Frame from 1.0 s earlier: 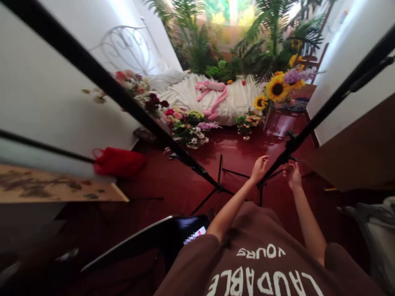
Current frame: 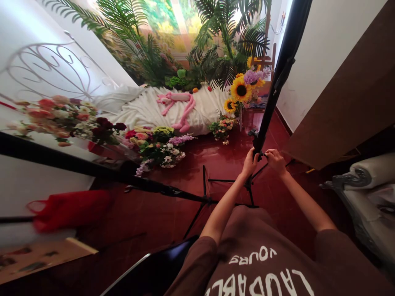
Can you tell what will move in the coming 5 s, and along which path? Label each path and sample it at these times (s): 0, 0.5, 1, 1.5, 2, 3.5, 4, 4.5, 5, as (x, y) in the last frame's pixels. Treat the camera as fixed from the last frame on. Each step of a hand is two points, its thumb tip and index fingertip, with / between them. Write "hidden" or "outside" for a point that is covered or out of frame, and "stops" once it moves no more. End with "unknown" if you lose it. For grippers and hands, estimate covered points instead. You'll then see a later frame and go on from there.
black light stand: (127, 178) (127, 178) (127, 178) (127, 178) (127, 178) (92, 160) (109, 159) (110, 159) (104, 159)
black light stand with cable: (264, 130) (263, 129) (265, 120) (264, 122) (264, 124) (265, 141) stops
left hand: (258, 153)/(258, 148) (258, 154)/(256, 147) (258, 153)/(257, 148) (258, 153)/(257, 148) (258, 153)/(257, 148) (160, 193)/(164, 188) stops
right hand: (267, 155)/(265, 157) (252, 147)/(254, 148) (255, 117)/(255, 121) (261, 152)/(263, 144) (266, 153)/(266, 151) (209, 183)/(209, 185) unknown

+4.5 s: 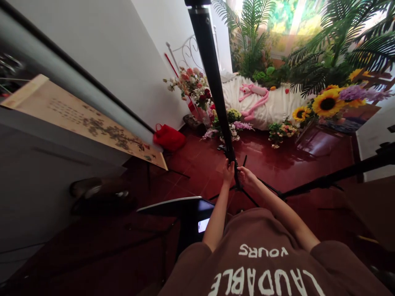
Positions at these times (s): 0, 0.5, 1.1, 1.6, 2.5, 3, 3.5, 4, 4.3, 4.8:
black light stand: (224, 123) (224, 122) (224, 123) (223, 124) (249, 143) stops
black light stand with cable: (343, 173) (343, 173) (343, 173) (343, 173) (343, 173) (343, 173) (343, 173) (358, 156) (359, 153) (360, 153)
left hand: (233, 161)/(233, 161) (233, 161)/(233, 160) (228, 142)/(231, 143) (228, 144)/(231, 145) (225, 169)/(230, 168) (274, 174)/(275, 174) (329, 183)/(326, 174) (343, 177)/(340, 179) stops
right hand: (237, 168)/(243, 172) (240, 175)/(243, 172) (239, 172)/(242, 174) (240, 165)/(238, 177) (252, 175)/(255, 178) (299, 196)/(300, 199) (349, 189)/(338, 193) (342, 185)/(336, 189) (340, 189)/(342, 189) (373, 179)/(375, 172)

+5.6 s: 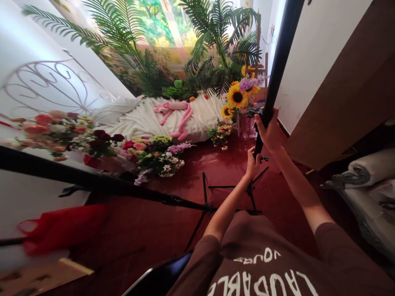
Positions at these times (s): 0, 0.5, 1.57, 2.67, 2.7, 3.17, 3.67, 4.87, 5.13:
black light stand: (128, 189) (128, 189) (128, 189) (128, 189) (128, 189) (81, 196) (76, 185) (55, 193) (78, 187)
black light stand with cable: (264, 123) (264, 129) (263, 133) (263, 144) stops
left hand: (259, 153)/(256, 147) (258, 158)/(255, 151) (258, 158)/(255, 152) (180, 210)/(189, 212) (171, 213)/(182, 215) (154, 199)/(164, 193) (155, 200)/(164, 195) (158, 199)/(165, 193) (166, 198)/(165, 195)
right hand: (256, 116)/(264, 106) (253, 138)/(261, 130) (265, 159)/(265, 155) (248, 177)/(250, 174) (246, 177)/(248, 174) (204, 191)/(205, 188) (174, 199)/(182, 206) (65, 204)/(65, 179) (108, 201)/(111, 191)

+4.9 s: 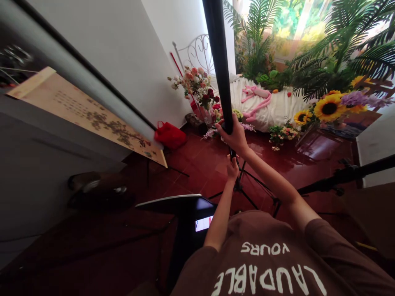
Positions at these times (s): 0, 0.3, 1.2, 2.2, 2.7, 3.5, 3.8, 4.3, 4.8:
black light stand: (228, 122) (229, 124) (229, 128) (230, 128) (232, 129) (226, 138) stops
black light stand with cable: (343, 177) (343, 177) (343, 177) (343, 177) (343, 177) (343, 177) (352, 167) stops
left hand: (234, 157)/(235, 156) (236, 160)/(234, 157) (236, 160)/(235, 158) (237, 162)/(234, 159) (235, 173)/(233, 166) (316, 185)/(316, 175) (335, 186)/(333, 181) (331, 186)/(331, 180) (331, 186)/(330, 179)
right hand: (216, 129)/(221, 115) (221, 140)/(224, 135) (242, 171)/(243, 165) (239, 167)/(241, 168) (260, 174)/(260, 171) (329, 203)/(328, 206) (341, 196)/(338, 194) (337, 193)/(342, 191) (333, 196)/(340, 189)

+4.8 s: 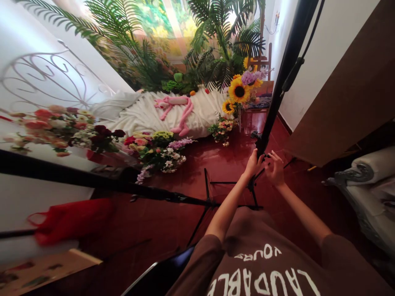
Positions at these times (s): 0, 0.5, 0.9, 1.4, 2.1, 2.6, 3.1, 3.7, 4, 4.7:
black light stand: (128, 187) (128, 187) (128, 187) (128, 187) (128, 187) (128, 187) (128, 187) (128, 187) (128, 187) (100, 170)
left hand: (263, 155)/(260, 150) (262, 157)/(258, 147) (267, 150)/(263, 153) (265, 150)/(262, 154) (265, 150)/(262, 153) (265, 150)/(261, 153) (265, 150)/(261, 153) (238, 189)/(238, 186) (182, 208)/(181, 207) (172, 186)/(175, 192)
right hand: (265, 164)/(267, 155) (254, 141)/(257, 147) (258, 115)/(260, 121) (258, 136)/(263, 129) (269, 159)/(267, 153) (267, 153)/(268, 147) (268, 153)/(271, 151) (268, 156)/(269, 153) (261, 169)/(263, 171) (183, 194)/(185, 202)

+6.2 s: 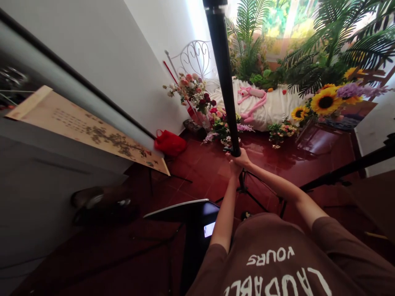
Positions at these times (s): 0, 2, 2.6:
right hand: (227, 155)/(232, 155) (240, 168)/(235, 170) (244, 172)/(248, 171)

